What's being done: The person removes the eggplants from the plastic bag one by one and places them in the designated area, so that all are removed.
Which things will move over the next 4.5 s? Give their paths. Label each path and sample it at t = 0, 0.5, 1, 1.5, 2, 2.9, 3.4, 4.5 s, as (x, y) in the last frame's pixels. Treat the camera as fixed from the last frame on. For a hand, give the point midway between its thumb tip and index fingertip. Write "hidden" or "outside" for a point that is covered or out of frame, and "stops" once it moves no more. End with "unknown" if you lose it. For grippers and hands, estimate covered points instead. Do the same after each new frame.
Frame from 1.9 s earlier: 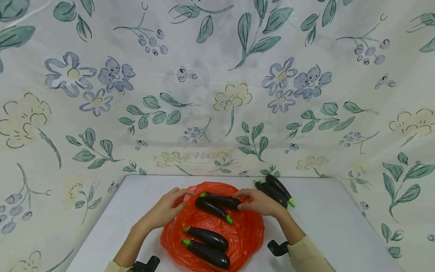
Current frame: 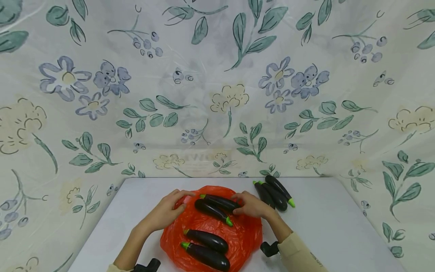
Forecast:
dark purple eggplant: (222, 203) (222, 204) (222, 206) (221, 208) (220, 209) (221, 210) (225, 206) (244, 190)
right hand: (221, 204) (221, 206) (221, 208) (220, 209) (219, 210) (222, 211) (224, 207) (243, 193)

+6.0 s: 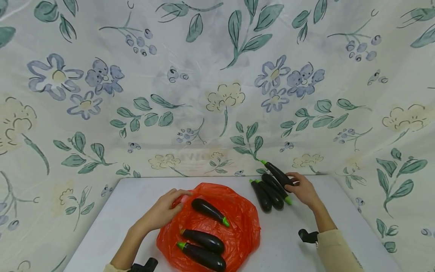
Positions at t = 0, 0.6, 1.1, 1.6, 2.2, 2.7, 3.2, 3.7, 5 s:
dark purple eggplant: (279, 175) (286, 182) (285, 186) stops
right hand: (274, 179) (281, 185) (280, 188) (278, 186) (274, 182) (249, 180) (218, 193) (208, 200) (204, 210)

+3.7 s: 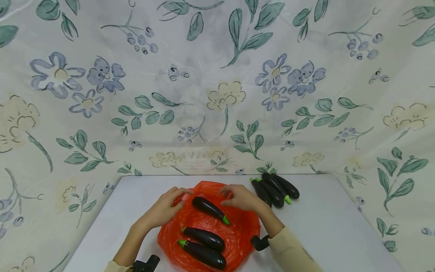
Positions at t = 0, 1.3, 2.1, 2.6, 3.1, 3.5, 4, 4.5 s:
dark purple eggplant: (209, 209) (209, 209) (214, 203) (218, 203) (225, 199) (229, 196) (240, 191) (250, 187)
right hand: (209, 198) (204, 208) (210, 204) (213, 204) (220, 200) (225, 197) (233, 193) (243, 188)

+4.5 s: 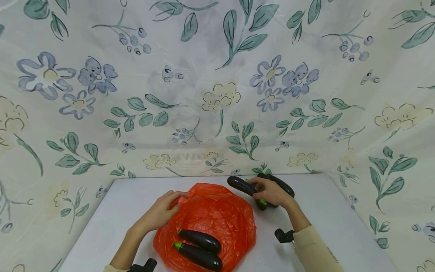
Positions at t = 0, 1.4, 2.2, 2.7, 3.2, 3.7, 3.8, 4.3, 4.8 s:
dark purple eggplant: (245, 187) (272, 175) (283, 173) (282, 176) (283, 179) stops
right hand: (239, 189) (267, 176) (278, 178) (279, 179) (280, 182) (282, 181) (282, 181) (273, 173) (242, 182)

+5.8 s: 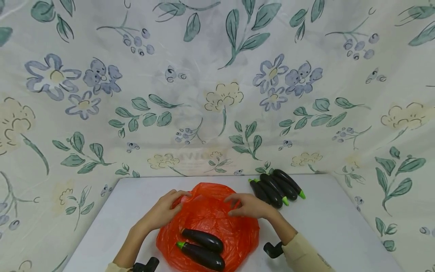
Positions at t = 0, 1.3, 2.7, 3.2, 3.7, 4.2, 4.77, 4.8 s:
dark purple eggplant: (203, 239) (203, 239) (212, 219) (219, 211) (229, 202) (239, 194) (253, 188) (254, 188)
right hand: (216, 207) (200, 236) (210, 217) (218, 210) (226, 201) (236, 194) (249, 188) (249, 188)

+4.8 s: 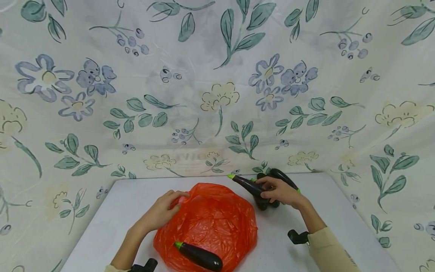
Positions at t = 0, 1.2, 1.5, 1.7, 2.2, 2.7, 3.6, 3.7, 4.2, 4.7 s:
dark purple eggplant: (251, 188) (279, 176) (288, 175) (293, 175) (297, 180) (298, 182) (297, 183) stops
right hand: (247, 188) (275, 179) (284, 178) (288, 179) (295, 184) (295, 184) (293, 184) (292, 186) (292, 186) (289, 181)

